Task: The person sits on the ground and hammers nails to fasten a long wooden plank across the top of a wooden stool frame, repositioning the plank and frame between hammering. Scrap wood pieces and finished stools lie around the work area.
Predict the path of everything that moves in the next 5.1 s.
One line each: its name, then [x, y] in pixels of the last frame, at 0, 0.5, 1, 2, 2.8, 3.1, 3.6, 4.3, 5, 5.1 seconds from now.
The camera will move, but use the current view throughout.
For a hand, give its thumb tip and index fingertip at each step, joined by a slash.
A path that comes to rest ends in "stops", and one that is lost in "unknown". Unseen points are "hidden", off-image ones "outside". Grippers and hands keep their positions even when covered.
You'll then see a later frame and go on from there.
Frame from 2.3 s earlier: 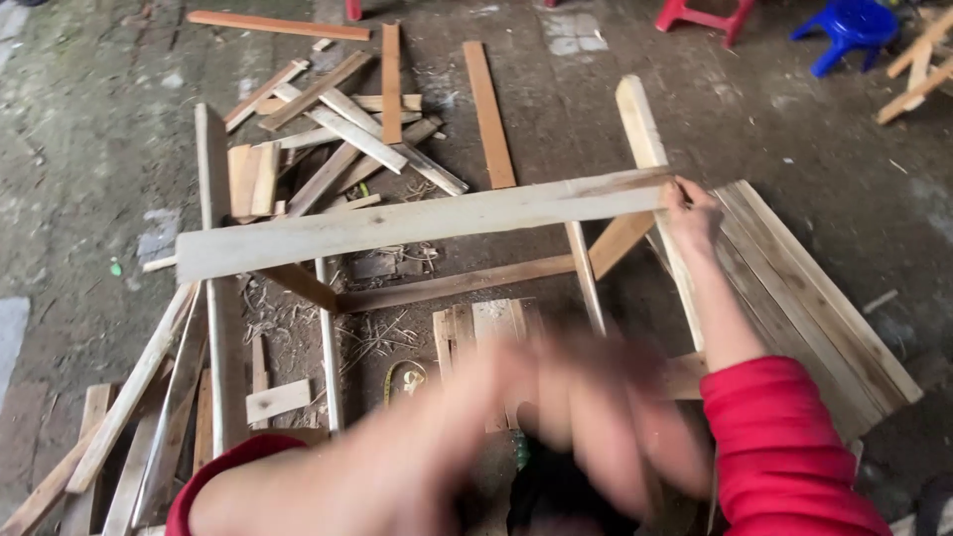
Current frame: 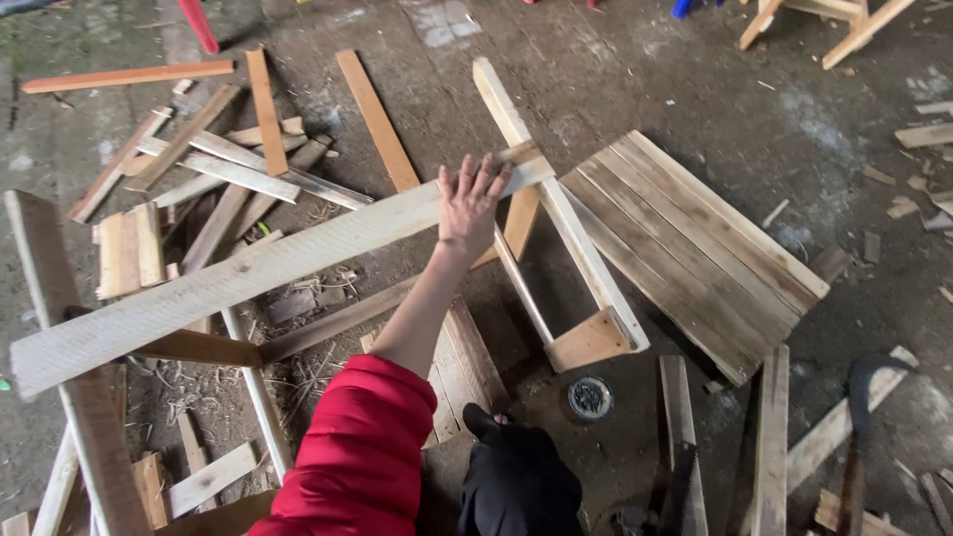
claw hammer with dark handle: [677, 488] [677, 488] [720, 487] [587, 204] [587, 214] [580, 215] [597, 221] [584, 223] [589, 222] [580, 214]
left hand: [478, 220]/[506, 169] [480, 214]/[507, 162] [500, 205]/[508, 169] [499, 190]/[524, 162] [494, 193]/[519, 156] [501, 194]/[518, 159] [497, 196]/[519, 158] stops

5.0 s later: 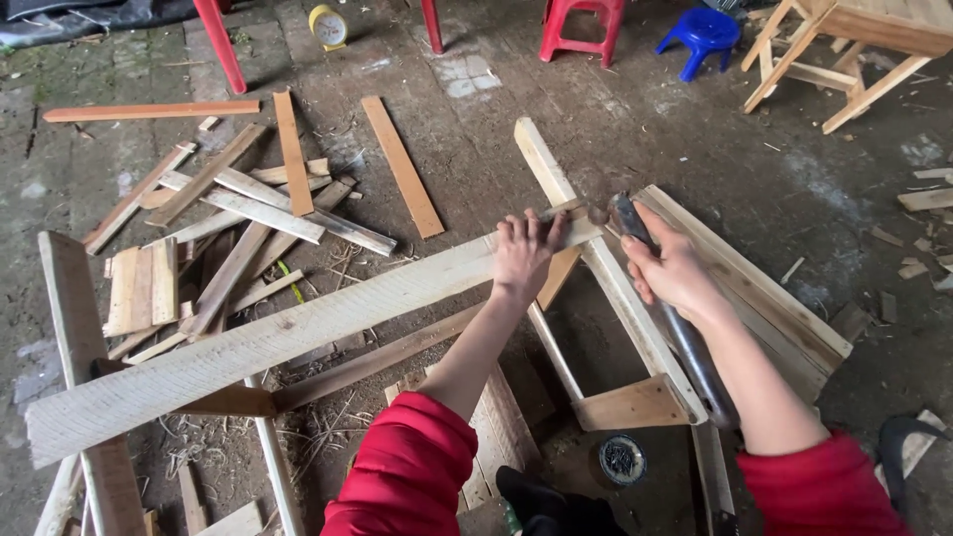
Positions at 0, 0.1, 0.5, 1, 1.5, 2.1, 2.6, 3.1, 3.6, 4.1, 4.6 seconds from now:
claw hammer with dark handle: [667, 295] [654, 285] [656, 281] [648, 278] [640, 284] [661, 268] [664, 282] [665, 301] [672, 309] [672, 301] [668, 299]
right hand: [626, 238]/[635, 207] [619, 233]/[628, 201] [622, 231]/[631, 200] [616, 224]/[628, 191] [614, 227]/[625, 193] [635, 212]/[654, 168] [631, 229]/[644, 192] [631, 246]/[641, 216] [634, 250]/[643, 216] [633, 239]/[643, 206] [629, 237]/[637, 203]

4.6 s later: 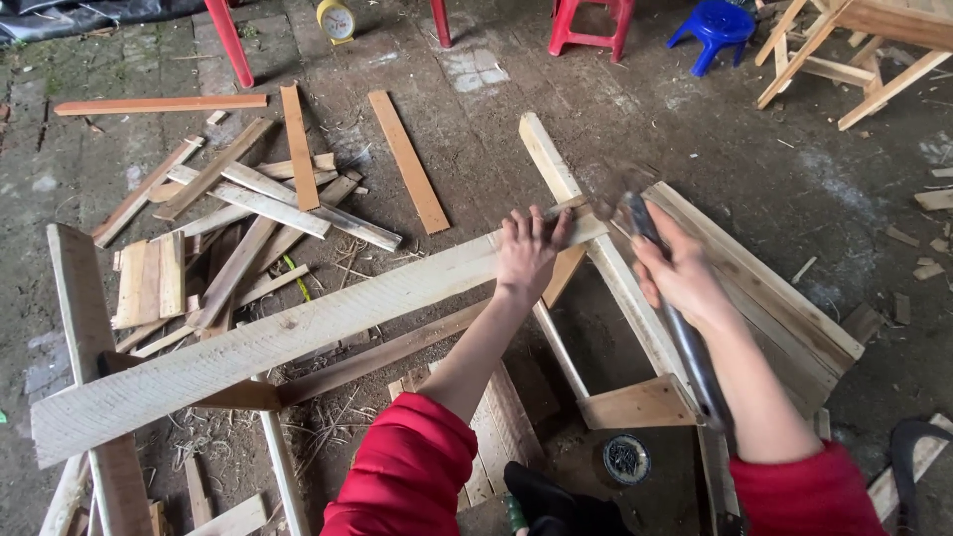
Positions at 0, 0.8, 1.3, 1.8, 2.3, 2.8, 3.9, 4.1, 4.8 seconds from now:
claw hammer with dark handle: [673, 301] [662, 291] [654, 286] [649, 287] [667, 270] [649, 283] [673, 278] [643, 280] [683, 298]
right hand: [633, 237]/[642, 202] [631, 233]/[644, 197] [624, 229]/[635, 197] [621, 230]/[632, 199] [640, 212]/[657, 171] [624, 221]/[637, 184] [644, 215]/[665, 170] [615, 226]/[630, 190] [646, 242]/[658, 203]

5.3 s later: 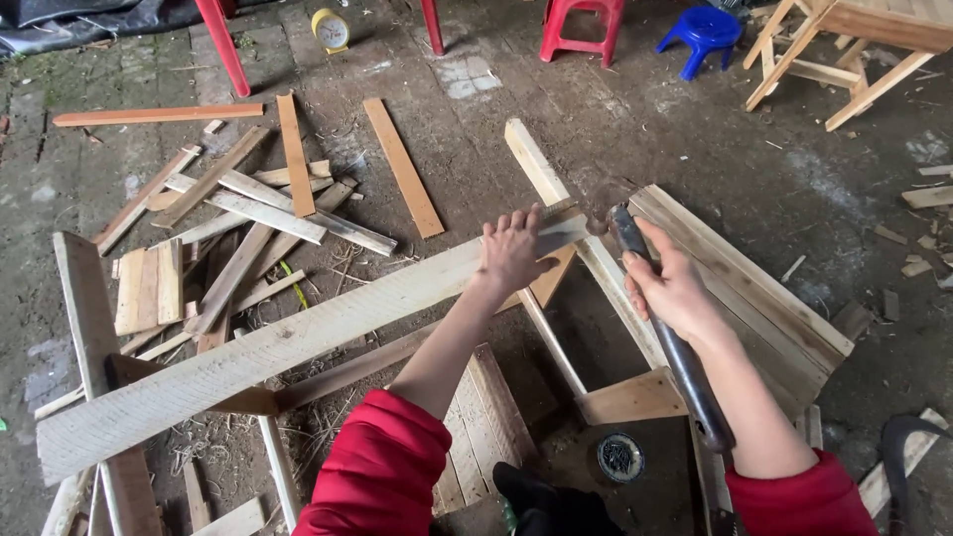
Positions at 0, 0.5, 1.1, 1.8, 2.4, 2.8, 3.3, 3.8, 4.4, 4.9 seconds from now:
claw hammer with dark handle: [667, 314] [663, 320] [628, 304] [630, 315] [576, 289] [573, 291] [578, 288] [563, 287] [582, 287] [589, 288]
left hand: [551, 263]/[535, 207] [572, 252]/[565, 184] [574, 262]/[562, 188] [562, 257]/[558, 189] [558, 255]/[554, 191] [560, 256]/[553, 192] [558, 254]/[553, 190] [555, 255]/[550, 190] [560, 252]/[556, 187] [563, 256]/[559, 190]
right hand: [627, 257]/[636, 227] [627, 258]/[637, 231] [609, 248]/[622, 222] [620, 257]/[639, 227] [607, 247]/[614, 230] [601, 249]/[614, 232] [600, 259]/[627, 244] [589, 249]/[609, 231] [599, 257]/[629, 238] [615, 261]/[647, 245]

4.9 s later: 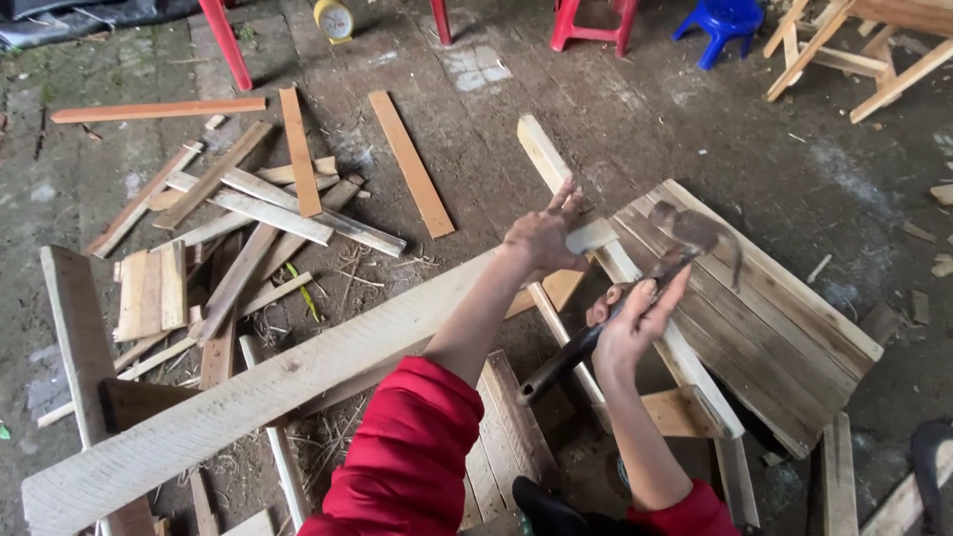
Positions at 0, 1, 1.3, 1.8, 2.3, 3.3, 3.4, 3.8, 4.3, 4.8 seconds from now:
claw hammer with dark handle: [621, 308] [592, 302] [645, 335] [700, 322] [669, 305] [668, 304] [672, 303] [666, 303] [674, 299] [691, 275]
left hand: [589, 269]/[583, 196] [585, 273]/[579, 200] [582, 272]/[578, 200] [557, 271]/[552, 216] [545, 272]/[552, 216] stops
right hand: [650, 280]/[686, 261] [612, 269]/[645, 242] [651, 287]/[694, 248] [665, 266]/[675, 211] [634, 254]/[638, 208] [642, 238]/[651, 186] [643, 238]/[649, 187] [645, 245]/[652, 195] [641, 241]/[650, 184] [666, 220]/[687, 155]

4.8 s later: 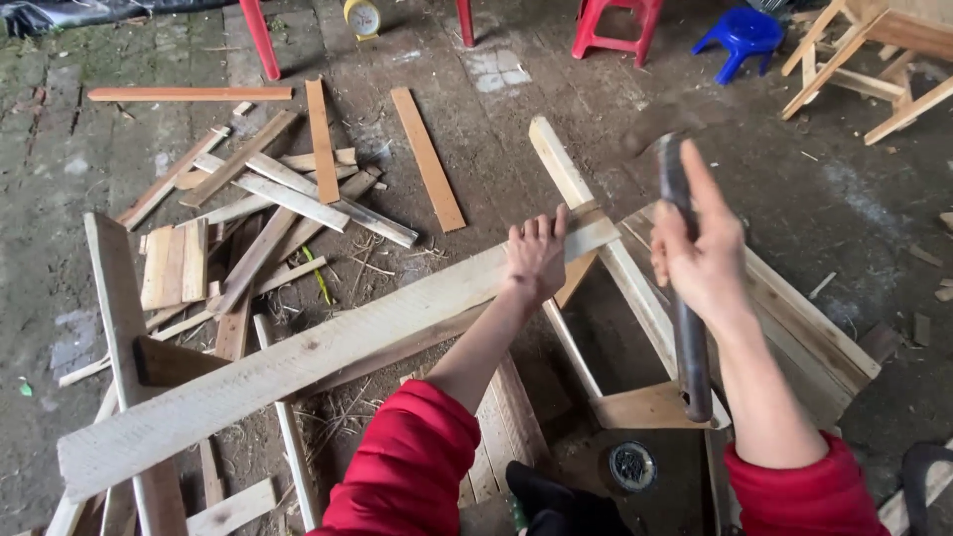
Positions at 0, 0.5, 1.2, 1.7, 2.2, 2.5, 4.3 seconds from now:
long pale wooden plank: [347, 338] [348, 340] [336, 346] [334, 350] [344, 344] [352, 341] [365, 316]
claw hammer with dark handle: [682, 261] [704, 256] [650, 287] [650, 289] [716, 318] [757, 379] outside
left hand: [552, 259]/[559, 207] [546, 261]/[554, 208] [548, 264]/[557, 209] [548, 266]/[556, 211] [558, 267]/[561, 202] [518, 286]/[510, 216] [134, 485]/[57, 429]
right hand: [662, 208]/[686, 148] [684, 198]/[715, 140] [625, 232]/[633, 186] [624, 233]/[627, 187] [689, 253]/[698, 202] [716, 308]/[719, 256] outside

